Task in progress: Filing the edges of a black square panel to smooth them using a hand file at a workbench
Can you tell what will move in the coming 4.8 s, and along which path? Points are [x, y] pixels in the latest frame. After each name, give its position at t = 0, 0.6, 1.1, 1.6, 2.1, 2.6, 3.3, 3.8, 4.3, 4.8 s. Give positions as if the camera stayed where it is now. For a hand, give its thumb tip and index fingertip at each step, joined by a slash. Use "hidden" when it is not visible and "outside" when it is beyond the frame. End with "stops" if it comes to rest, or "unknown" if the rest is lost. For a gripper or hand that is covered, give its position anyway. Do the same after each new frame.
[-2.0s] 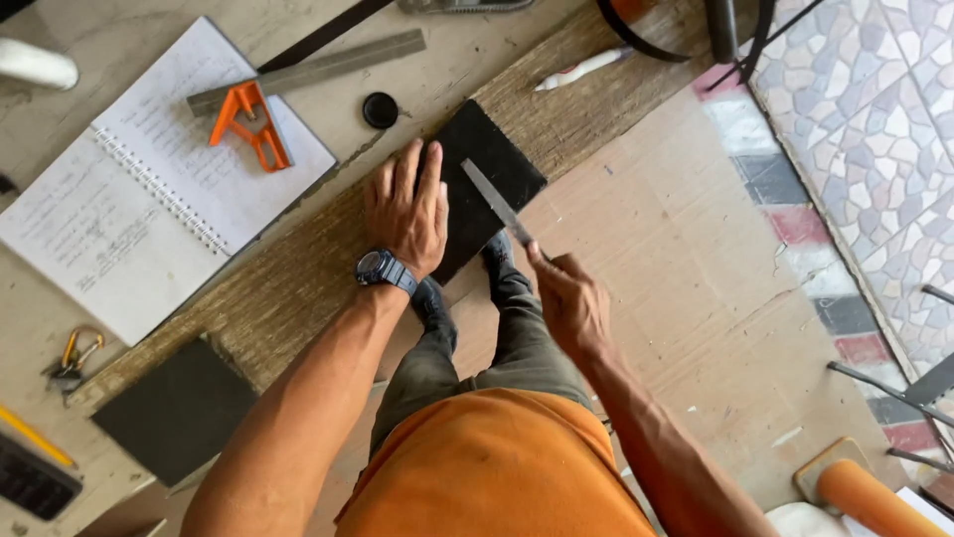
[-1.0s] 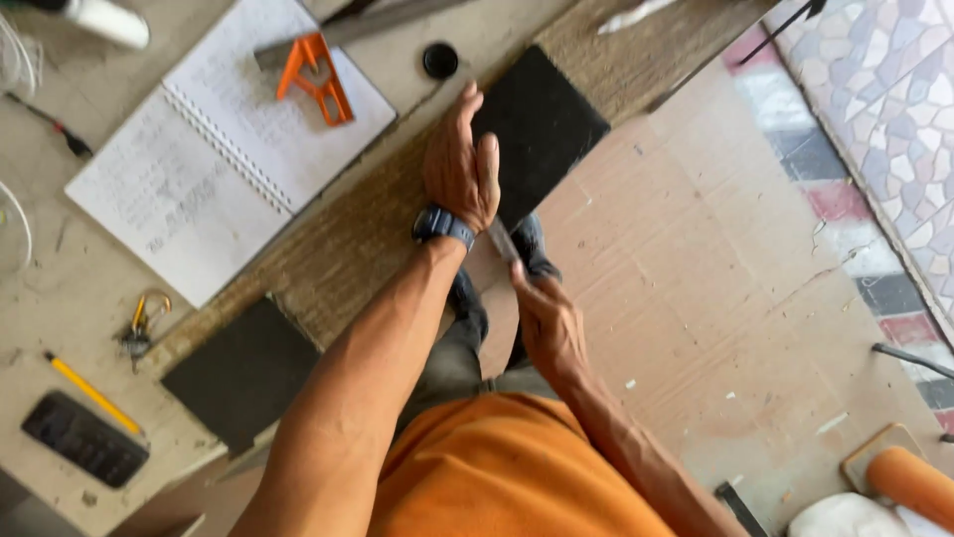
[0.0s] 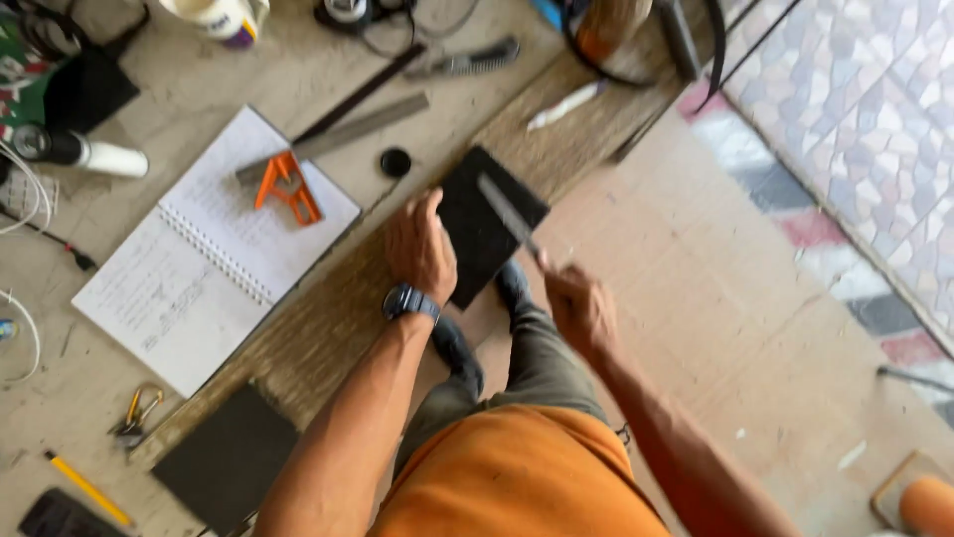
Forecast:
black square panel: [477, 224] [472, 223] [476, 209] [406, 289] [347, 336] [225, 382] [322, 329] [414, 267] [397, 268] [385, 265]
hand file with green handle: [525, 239] [605, 177] [565, 148] [507, 169] [522, 183] [522, 183] [514, 176] [508, 172] [488, 303] [429, 285]
left hand: [435, 215]/[441, 185] [519, 253]/[551, 211] [492, 217]/[491, 176] [343, 331]/[368, 301] [322, 413]/[274, 349] [163, 484]/[165, 420] [254, 418]/[244, 378] [410, 323]/[404, 320] [350, 247]/[352, 231] [343, 248]/[335, 221]
right hand: [549, 266]/[554, 286] [625, 223]/[624, 189] [593, 184]/[585, 148] [545, 191]/[527, 163] [406, 291]/[373, 246] [321, 332]/[283, 285] [348, 273]/[303, 251] [543, 200]/[535, 164] [531, 310]/[529, 322] [469, 300]/[484, 334]

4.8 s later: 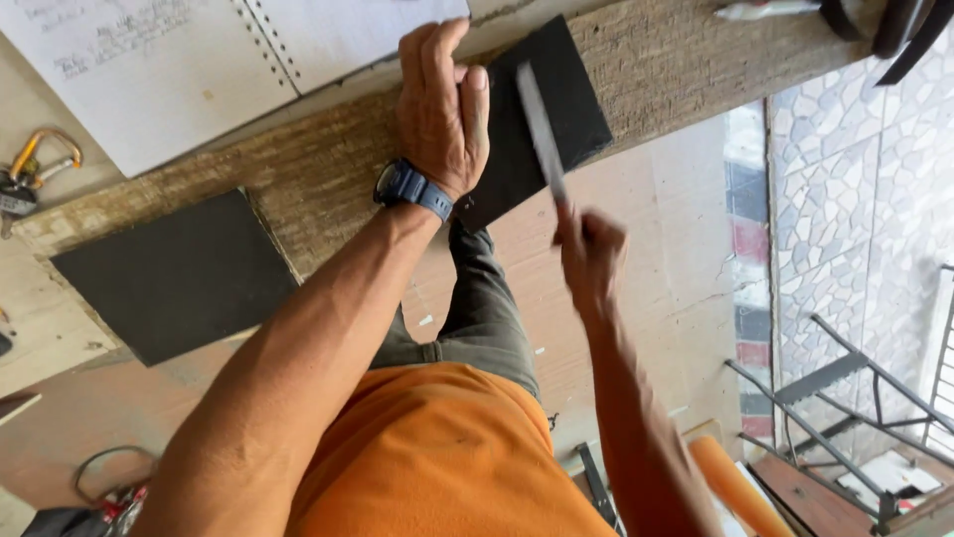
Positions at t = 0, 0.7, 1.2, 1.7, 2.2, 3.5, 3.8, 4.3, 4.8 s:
black square panel: [514, 125] [520, 125] [514, 141] [518, 128] [521, 121] [595, 100] [534, 179] [133, 311] outside
black square panel: [176, 276] [176, 276] [176, 276] [176, 276] [176, 276] [176, 276] [176, 276] [176, 276] [173, 300]
hand file with green handle: [553, 176] [582, 129] [503, 243] [532, 188] [677, 95] [673, 86] stops
left hand: [476, 74]/[468, 25] [472, 78]/[468, 33] [464, 85]/[460, 39] [467, 84]/[463, 36] [501, 84]/[497, 60] [568, 217]/[541, 158] [520, 286]/[475, 246] outside outside
right hand: [557, 207]/[554, 251] [582, 171]/[565, 219] [522, 255]/[517, 297] [545, 225]/[532, 256] [665, 134]/[643, 176] [694, 92]/[697, 53] [573, 110]/[564, 92] [274, 185]/[264, 165] [291, 348]/[183, 251]

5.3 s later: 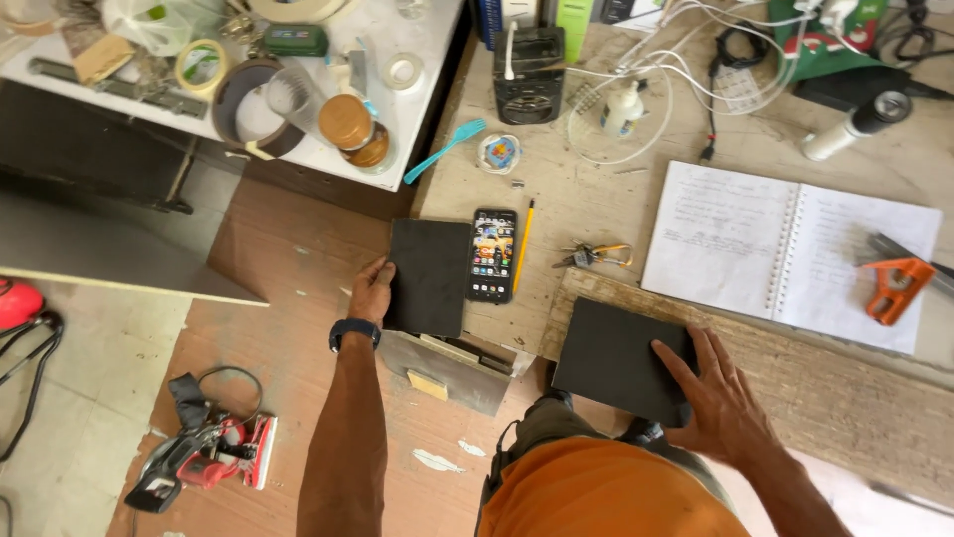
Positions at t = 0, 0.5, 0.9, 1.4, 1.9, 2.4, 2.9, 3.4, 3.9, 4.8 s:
black square panel: [426, 277] [456, 274] stops
black square panel: [626, 361] [719, 343] [834, 403] outside [951, 465] [944, 446] outside outside outside outside
left hand: [390, 263]/[389, 252] [462, 275]/[466, 267] [694, 335]/[727, 331] [930, 440]/[918, 409] [928, 430]/[896, 381] [953, 430]/outside outside outside outside outside
right hand: [664, 432]/[658, 344] [760, 382]/[753, 353] [913, 474]/[908, 433] outside outside outside outside outside outside [946, 516]/[904, 520]

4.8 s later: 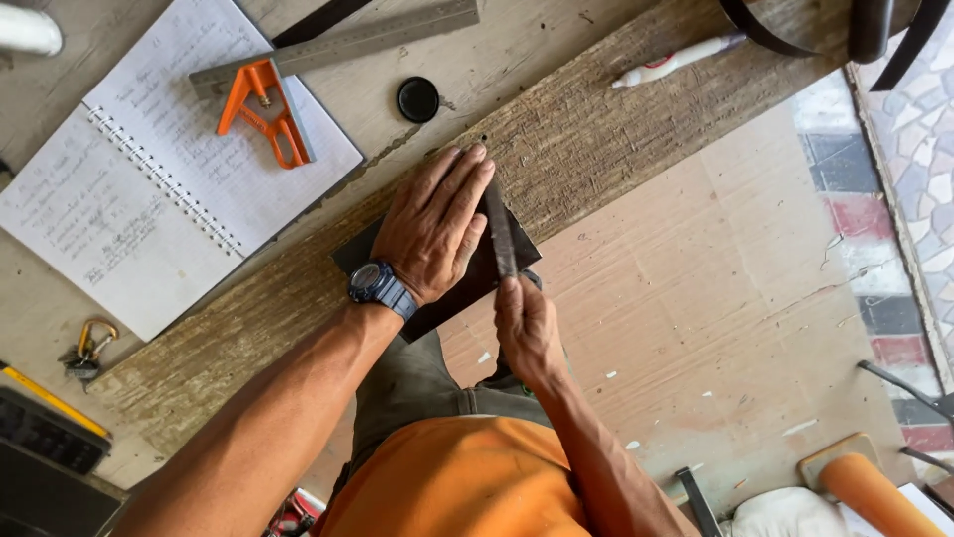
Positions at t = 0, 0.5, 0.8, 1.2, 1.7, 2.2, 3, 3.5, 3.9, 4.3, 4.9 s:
black square panel: [437, 261] [434, 265] [432, 259] [423, 275] [416, 277] [402, 278] [414, 288] [423, 276] [438, 269] [442, 274] [448, 269]
hand file with green handle: [505, 261] [505, 302] [470, 309] [435, 344] [414, 354] [424, 335] [435, 314] [444, 348] [479, 303] [522, 268] [525, 283]
left hand: [485, 215]/[497, 160] [471, 216]/[482, 163] [459, 215]/[474, 165] [422, 234]/[455, 179] [378, 208]/[419, 162] [332, 249]/[380, 184] [345, 246]/[391, 191] [361, 235]/[399, 190] [371, 231]/[410, 190] [376, 235]/[417, 195] [380, 236]/[418, 198]
right hand: [514, 283]/[497, 312] [495, 323]/[475, 344] [467, 333]/[447, 362] [430, 359]/[420, 388] [415, 373]/[406, 397] [429, 354]/[438, 387] [437, 335]/[444, 370] [456, 357]/[454, 378] [492, 324]/[484, 349] [532, 287]/[517, 310] [544, 299]/[525, 324]

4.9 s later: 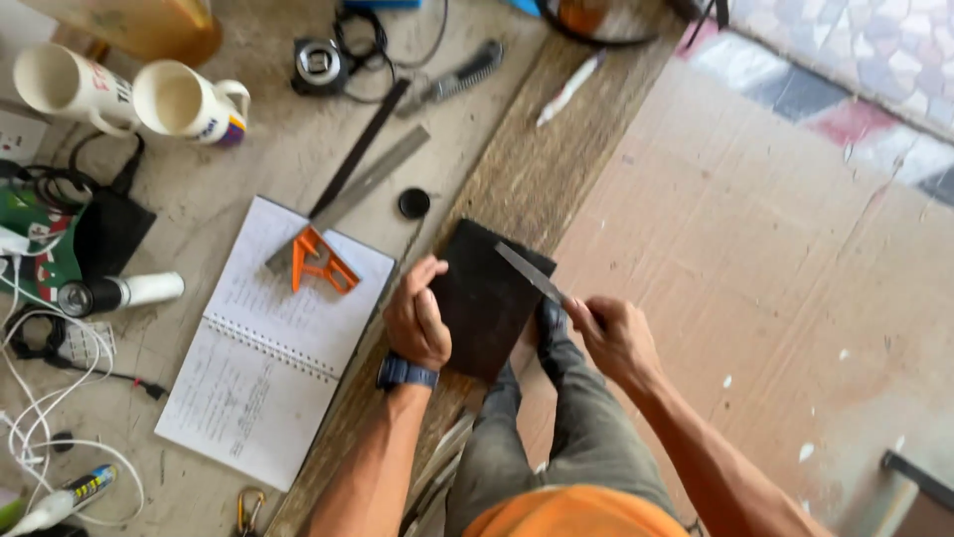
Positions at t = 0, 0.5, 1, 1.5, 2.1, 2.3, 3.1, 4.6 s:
hand file with green handle: [552, 292] [561, 236] [534, 264] [509, 324] [516, 372] [571, 223] [572, 270] [565, 259]
left hand: [419, 296]/[434, 261] [419, 298]/[435, 261] [418, 297]/[433, 260] [414, 298]/[429, 262] [416, 302]/[432, 264] [429, 299]/[438, 264] [519, 351]/[490, 253] [525, 343]/[490, 244]
right hand: [572, 294]/[572, 325] [575, 256]/[575, 288] [547, 280]/[548, 321] [519, 339]/[523, 372] [532, 376]/[541, 407] [581, 234]/[576, 275] [611, 305]/[577, 261] [607, 307]/[562, 259]

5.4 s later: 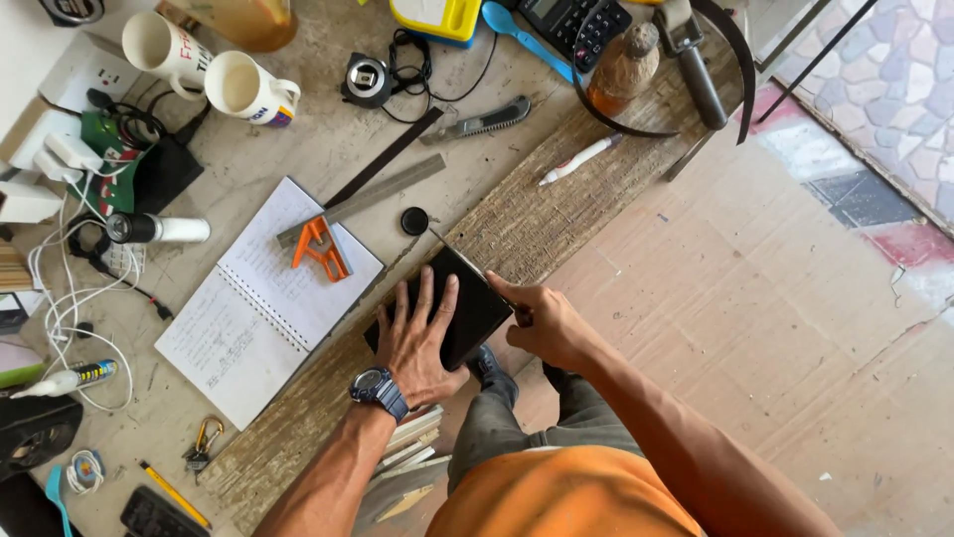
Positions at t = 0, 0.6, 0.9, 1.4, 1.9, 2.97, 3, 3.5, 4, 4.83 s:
black square panel: [440, 312] [438, 315] [438, 315] [436, 314] [435, 319] [442, 411] [436, 411] [449, 411] [399, 377] [438, 338]
hand file with green handle: [489, 283] [494, 291] [496, 292] [504, 303] [519, 287] [531, 339] [532, 339] [543, 340] [575, 337] [529, 329]
left hand: [456, 373]/[453, 276] [452, 371]/[452, 274] [453, 371]/[452, 273] [452, 370]/[449, 272] [443, 371]/[444, 274] [387, 483]/[410, 419] [379, 478]/[381, 407] [365, 421]/[328, 378] [402, 403]/[404, 400] [467, 396]/[445, 294]
right hand: [516, 340]/[493, 282] [519, 352]/[497, 292] [519, 354]/[499, 292] [528, 364]/[508, 300] [533, 350]/[514, 289] [492, 380]/[513, 366] [495, 377]/[512, 362] [508, 369]/[513, 350] [534, 344]/[538, 325] [519, 350]/[509, 319]

